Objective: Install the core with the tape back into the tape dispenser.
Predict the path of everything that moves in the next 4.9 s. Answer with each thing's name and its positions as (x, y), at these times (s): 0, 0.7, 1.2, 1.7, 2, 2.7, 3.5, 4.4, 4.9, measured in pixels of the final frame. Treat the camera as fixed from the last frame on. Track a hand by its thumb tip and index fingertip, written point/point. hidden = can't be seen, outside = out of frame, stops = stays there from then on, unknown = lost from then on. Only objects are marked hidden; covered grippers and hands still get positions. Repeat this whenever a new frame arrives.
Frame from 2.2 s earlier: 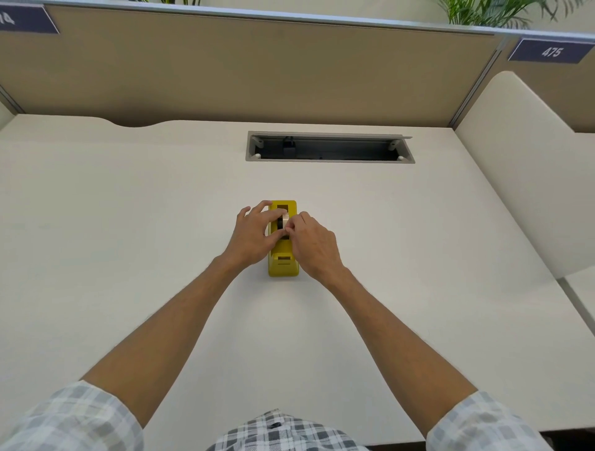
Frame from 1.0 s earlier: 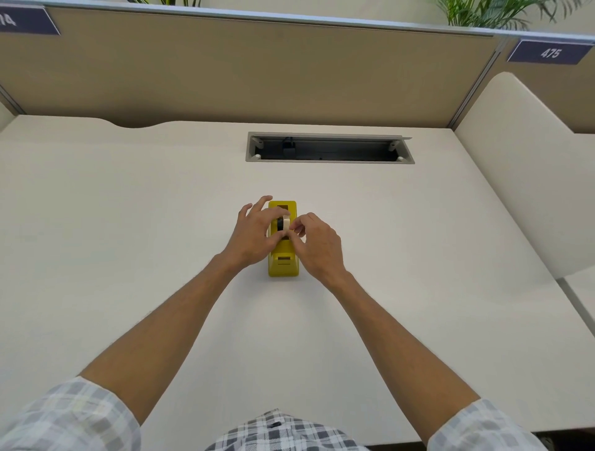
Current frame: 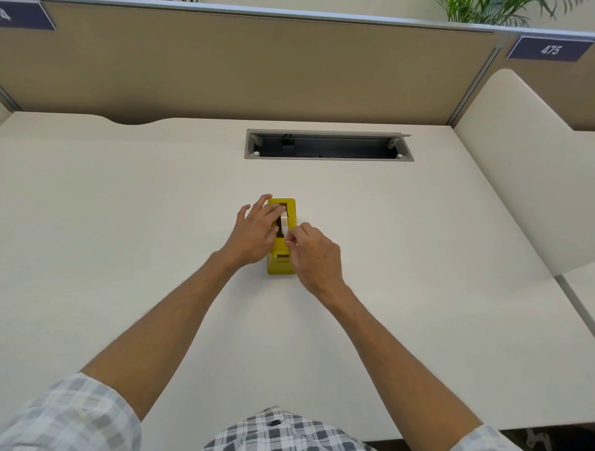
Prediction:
left hand: (275, 223)/(282, 205) (275, 221)/(282, 210) (276, 219)/(281, 212) (280, 223)/(270, 201) (285, 235)/(267, 211) (265, 249)/(276, 236) (284, 238)/(274, 206) (285, 240)/(284, 213) (288, 235)/(285, 214)
right hand: (293, 236)/(292, 240) (290, 243)/(290, 246) (290, 251)/(289, 254) (289, 252)/(289, 254) (291, 251)/(291, 253) (289, 252)/(290, 254) (289, 246)/(291, 250) (295, 235)/(293, 233) (294, 213)/(293, 212)

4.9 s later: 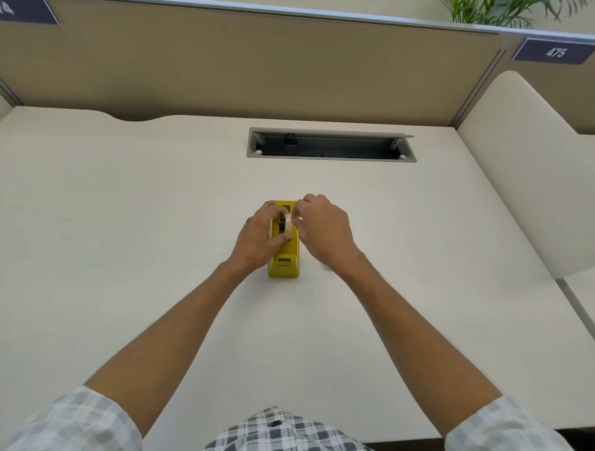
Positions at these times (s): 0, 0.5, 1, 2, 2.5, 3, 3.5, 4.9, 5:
left hand: (290, 235)/(287, 214) (289, 236)/(285, 207) (289, 228)/(285, 205) (287, 219)/(282, 198) (289, 213)/(282, 195) (287, 212)/(284, 196) (276, 209)/(280, 200) (280, 229)/(276, 206) (284, 229)/(281, 205)
right hand: (297, 213)/(296, 211) (295, 204)/(296, 204) (292, 203)/(292, 205) (291, 218)/(292, 212) (296, 215)/(292, 214) (288, 214)/(289, 215) (294, 209)/(295, 210) (281, 230)/(289, 208) (280, 229)/(291, 207)

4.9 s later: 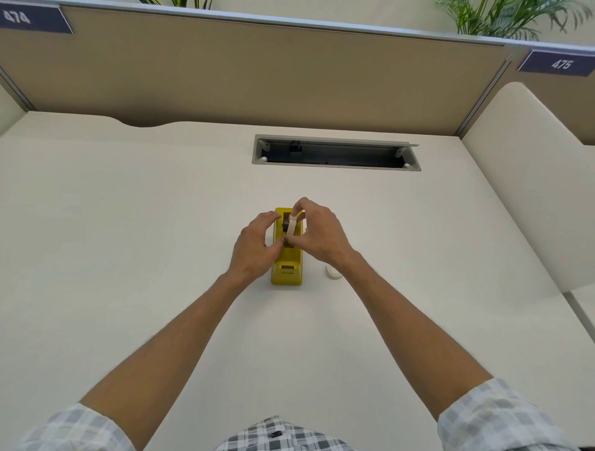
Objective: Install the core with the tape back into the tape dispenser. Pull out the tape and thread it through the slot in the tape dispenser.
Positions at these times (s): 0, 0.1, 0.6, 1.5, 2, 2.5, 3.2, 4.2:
clear tape roll on black core: (290, 226) (291, 225) (285, 232) (280, 247) (281, 247) (283, 247) (295, 245) (272, 242)
left hand: (284, 236)/(280, 213) (288, 236)/(286, 212) (288, 239)/(292, 221) (279, 252)/(291, 238) (279, 251)/(289, 237) (281, 250)/(292, 236) (290, 244)/(293, 230) (280, 233)/(279, 233)
right hand: (284, 238)/(293, 215) (284, 236)/(295, 215) (293, 233)/(306, 227) (300, 248)/(302, 247) (302, 250)/(302, 246) (303, 254)/(311, 230) (297, 251)/(299, 235) (298, 263)/(297, 269)

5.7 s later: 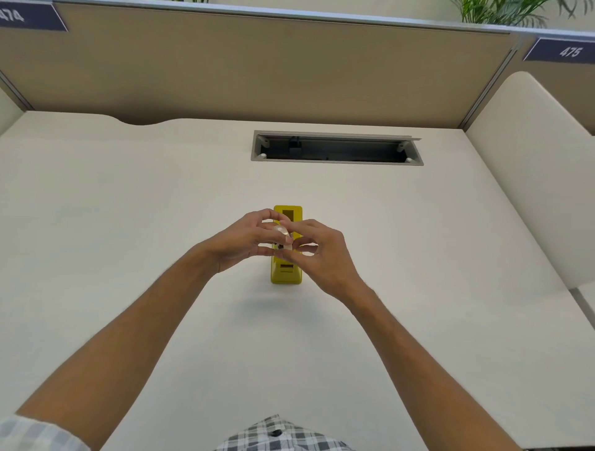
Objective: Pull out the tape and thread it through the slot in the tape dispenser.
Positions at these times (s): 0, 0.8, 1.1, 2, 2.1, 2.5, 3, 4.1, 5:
clear tape roll on black core: (281, 238) (290, 218) (290, 220) (288, 220) stops
left hand: (290, 244)/(291, 225) (299, 220)/(291, 211) (297, 221)/(290, 211) (291, 221)/(288, 211) (291, 223)/(289, 214) (289, 225)/(286, 211) (284, 236)/(287, 209) (290, 228)/(290, 212) (291, 230)/(289, 212)
right hand: (281, 250)/(280, 222) (284, 226)/(292, 216) (288, 226)/(292, 221) (285, 228)/(290, 225) (285, 228)/(291, 226) (283, 237)/(287, 216) (287, 229)/(289, 215) (291, 217)/(288, 221) (296, 220)/(295, 219)

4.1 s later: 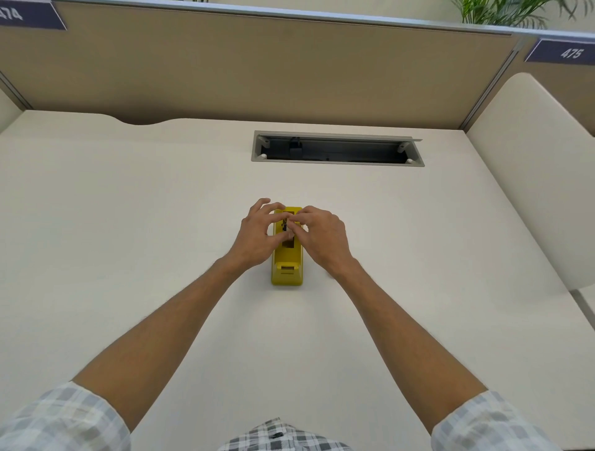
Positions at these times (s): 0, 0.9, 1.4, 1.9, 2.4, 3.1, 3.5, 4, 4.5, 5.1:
left hand: (291, 229)/(291, 214) (292, 232)/(290, 214) (294, 232)/(292, 214) (294, 232)/(291, 208) (294, 232)/(288, 206) (293, 235)/(286, 206) (294, 233)/(287, 203) (293, 229)/(285, 200) (296, 234)/(281, 195) (295, 234)/(281, 193)

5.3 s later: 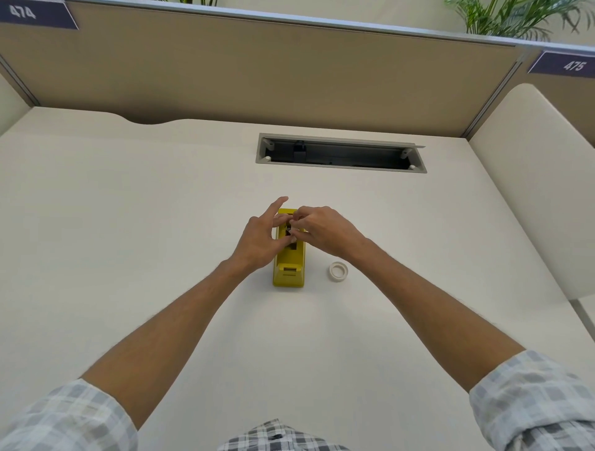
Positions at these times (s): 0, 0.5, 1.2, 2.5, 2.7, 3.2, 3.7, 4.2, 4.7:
left hand: (298, 236)/(285, 197) (297, 236)/(285, 196) (296, 236)/(285, 196) (296, 229)/(283, 220) (295, 232)/(289, 232) (298, 228)/(290, 235) (297, 240)/(288, 242) (279, 240)/(279, 219) (278, 242)/(278, 215)
right hand: (291, 231)/(292, 229) (291, 225)/(290, 226) (292, 220)/(291, 221) (292, 218)/(295, 221) (292, 217)/(295, 220) (289, 215)/(290, 215) (289, 210)/(288, 212) (289, 211)/(288, 212) (295, 247)/(296, 251)

